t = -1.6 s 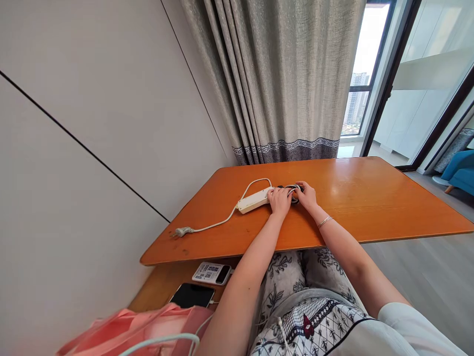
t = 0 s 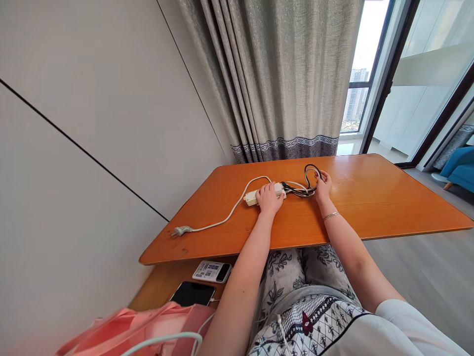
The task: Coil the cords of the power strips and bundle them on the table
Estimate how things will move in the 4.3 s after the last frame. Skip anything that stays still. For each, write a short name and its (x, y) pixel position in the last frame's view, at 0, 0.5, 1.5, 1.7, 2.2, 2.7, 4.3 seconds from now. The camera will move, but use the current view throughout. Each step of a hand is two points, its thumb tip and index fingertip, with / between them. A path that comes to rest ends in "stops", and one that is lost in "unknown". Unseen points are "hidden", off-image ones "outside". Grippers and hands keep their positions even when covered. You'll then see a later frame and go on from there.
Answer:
cream power strip with black cord: (261, 195) (254, 198) (247, 194) (247, 193) (243, 188) (258, 186) (279, 214)
left hand: (281, 193)/(275, 183) (275, 190)/(268, 183) (261, 185)/(250, 180) (260, 185)/(250, 181) (251, 182)/(237, 180) (266, 182)/(253, 176) (282, 170)/(286, 178)
right hand: (316, 176)/(320, 172) (327, 179)/(330, 174) unknown

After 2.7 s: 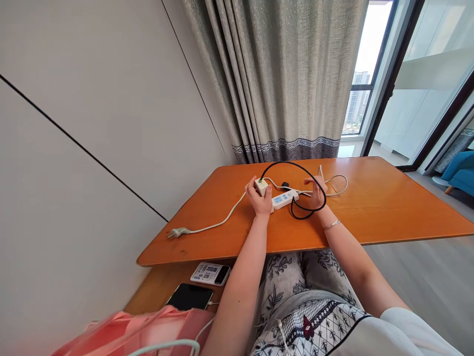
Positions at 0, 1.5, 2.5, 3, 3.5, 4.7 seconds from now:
cream power strip with black cord: (260, 188) (281, 217) (287, 230) (284, 253) (271, 248) (274, 242)
left hand: (267, 183)/(254, 177) (286, 173)/(289, 181) (296, 189)/(302, 200) (262, 179)/(265, 203) (243, 172)/(251, 196) (237, 174)/(247, 194)
right hand: (315, 178)/(305, 181) (330, 190)/(325, 189) (308, 203)/(301, 201) (304, 206)/(298, 201) (337, 166)/(330, 166) (310, 190)/(304, 188)

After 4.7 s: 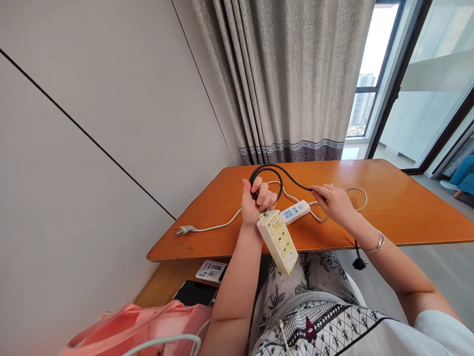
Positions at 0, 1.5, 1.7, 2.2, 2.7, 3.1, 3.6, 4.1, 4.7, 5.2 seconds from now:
cream power strip with black cord: (278, 241) (286, 269) (284, 269) (289, 262) (281, 248) (294, 240) (296, 271) (303, 254) (299, 247) (303, 247)
left hand: (243, 175)/(253, 194) (273, 190)/(275, 213) (284, 190)/(287, 214) (266, 184)/(268, 206) (246, 180)/(255, 203) (294, 198)/(297, 213) (284, 190)/(290, 215) (290, 189)/(291, 207) (294, 187)/(301, 204) (283, 184)/(292, 204)
right hand: (313, 192)/(307, 189) (317, 205)/(314, 200) (310, 193)/(313, 190) (300, 200)/(292, 203) (320, 210)/(313, 197) (304, 220)/(298, 226) (296, 193)/(300, 163) (304, 188)/(306, 186) (307, 179)/(307, 184) (306, 201)/(303, 196)

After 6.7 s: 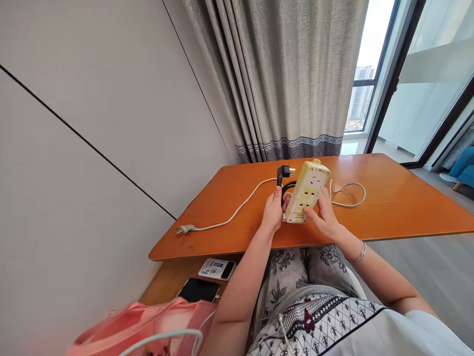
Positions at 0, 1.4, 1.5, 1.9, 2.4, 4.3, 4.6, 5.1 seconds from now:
cream power strip with black cord: (307, 192) (313, 195) (312, 196) (309, 201) (312, 200) (357, 169) stops
left hand: (281, 182)/(284, 202) (288, 201)/(297, 194) (282, 194)/(297, 195) (293, 196)/(298, 198) (296, 199)/(302, 200) (291, 204)/(294, 204) stops
right hand: (303, 209)/(301, 196) (311, 197)/(307, 192) (310, 200)/(307, 194) (306, 208)/(307, 198) (308, 205)/(313, 190) (353, 168)/(361, 172) (365, 171)/(368, 174) (355, 179)/(354, 178)

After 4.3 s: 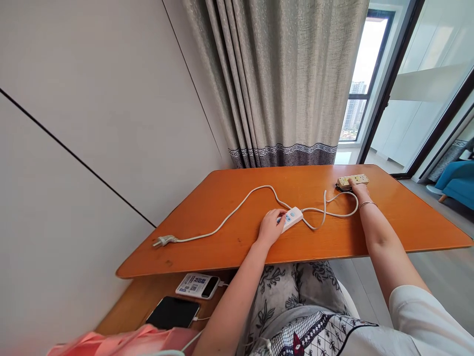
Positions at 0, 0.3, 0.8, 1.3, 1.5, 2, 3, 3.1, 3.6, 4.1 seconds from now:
white power strip with blue sockets and white cord: (290, 219) (290, 219) (291, 218) (291, 219) (291, 218) (287, 210) (239, 205) (237, 205) (193, 216) (229, 210)
left hand: (284, 215)/(288, 215) (284, 216)/(287, 215) (284, 216)/(287, 215) (284, 218)/(287, 215) (289, 221)/(289, 214) (288, 217)/(282, 205) (239, 211)/(228, 202) (238, 210)/(227, 202) (183, 217)/(183, 215) (228, 215)/(217, 207)
right hand: (348, 179)/(356, 183) (359, 182)/(362, 186) (350, 190)/(349, 189) (356, 189)/(354, 186) (360, 183)/(358, 182) (309, 225)/(308, 221) (317, 234)/(314, 223) (316, 239)/(308, 227) (359, 211)/(361, 209) (334, 219)/(342, 205)

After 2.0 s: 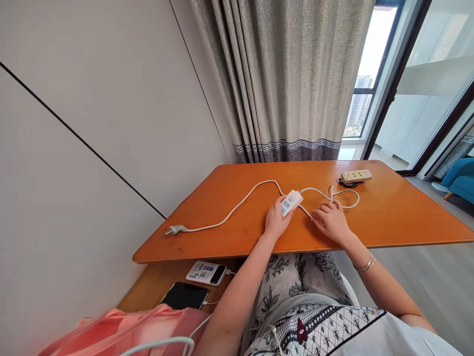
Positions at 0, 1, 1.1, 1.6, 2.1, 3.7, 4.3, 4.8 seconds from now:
white power strip with blue sockets and white cord: (291, 203) (245, 196) (244, 195) (202, 205) (236, 200) (297, 252) (299, 237) (279, 222)
left hand: (292, 210)/(286, 198) (245, 201)/(234, 193) (245, 200)/(234, 193) (193, 207)/(193, 204) (236, 204)/(224, 197) (284, 229)/(290, 233) (310, 231)/(322, 222) (291, 212)/(294, 208)
right hand: (312, 217)/(311, 214) (320, 225)/(317, 216) (319, 230)/(312, 219) (362, 205)/(363, 203) (337, 211)/(345, 198) (315, 209)/(310, 199) (302, 236)/(293, 228) (305, 272)/(296, 238)

